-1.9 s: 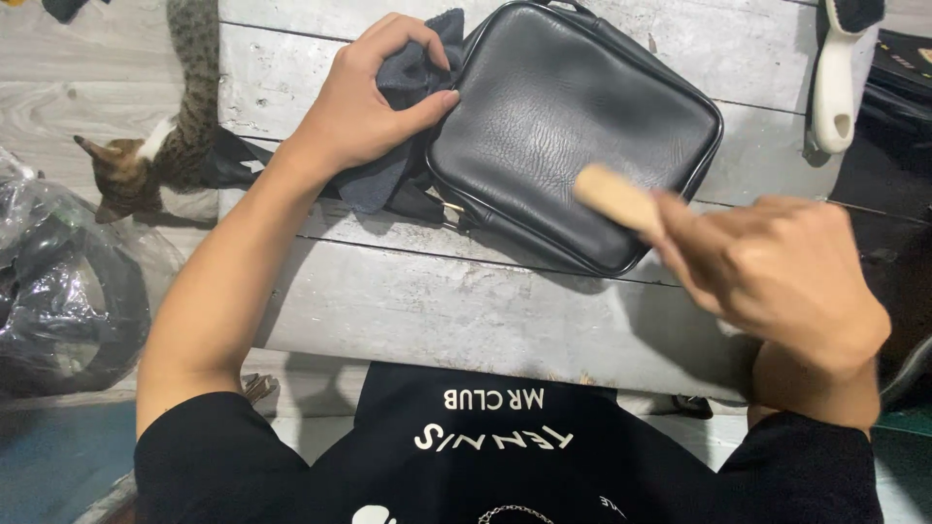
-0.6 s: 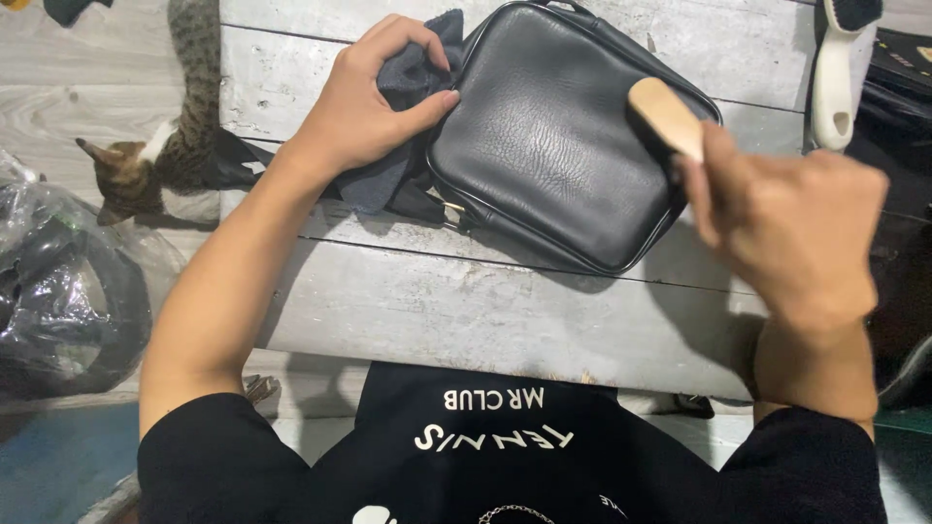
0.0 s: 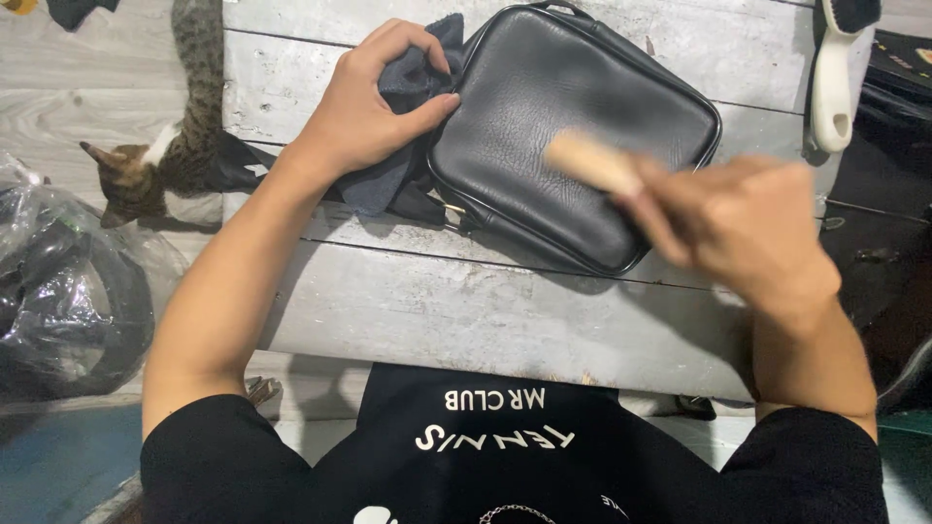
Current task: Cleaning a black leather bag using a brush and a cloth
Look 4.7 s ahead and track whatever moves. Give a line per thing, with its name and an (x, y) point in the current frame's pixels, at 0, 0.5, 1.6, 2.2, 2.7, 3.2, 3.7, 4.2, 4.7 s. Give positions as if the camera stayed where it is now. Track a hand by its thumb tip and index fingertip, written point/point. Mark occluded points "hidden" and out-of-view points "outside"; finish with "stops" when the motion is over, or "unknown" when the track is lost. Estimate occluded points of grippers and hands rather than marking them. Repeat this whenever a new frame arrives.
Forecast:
wooden-handled brush: (607, 169) (649, 100) (658, 107) (642, 110) (636, 114) (638, 113) (631, 106) (617, 116) (641, 101)
right hand: (624, 197)/(627, 167) (654, 132)/(668, 118) (665, 128)/(687, 135) (652, 133)/(664, 123) (653, 134)/(660, 125) (654, 133)/(664, 129) (648, 132)/(655, 115) (633, 140)/(637, 115) (654, 119)/(670, 119)

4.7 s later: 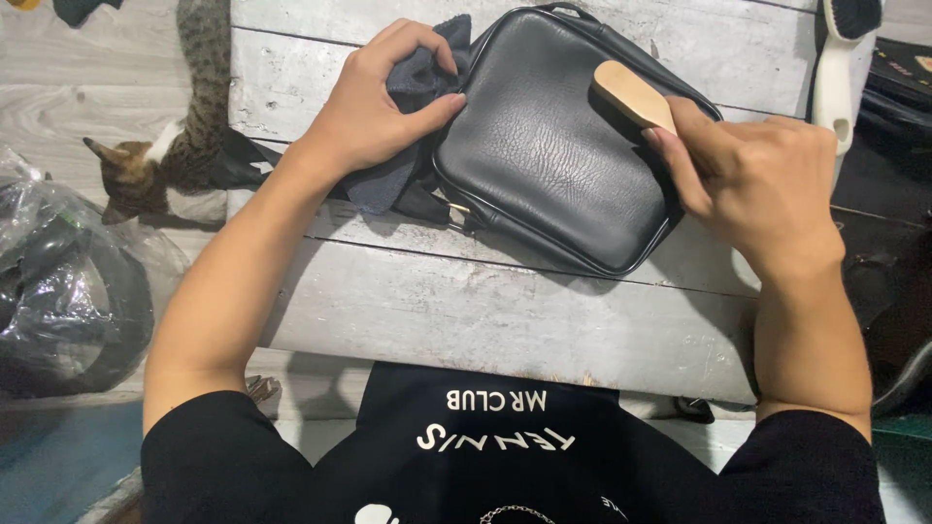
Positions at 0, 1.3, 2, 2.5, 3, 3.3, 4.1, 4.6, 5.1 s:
wooden-handled brush: (645, 105) (632, 119) (633, 108) (635, 105) (630, 121) (634, 102) (628, 101) (632, 102) (623, 120)
right hand: (657, 123)/(673, 124) (649, 133)/(664, 129) (653, 129)/(659, 107) (647, 126)/(656, 110) (649, 135)/(652, 117) (656, 120)/(687, 107) (644, 125)/(688, 161) (645, 128)/(686, 161) (642, 135)/(696, 174)

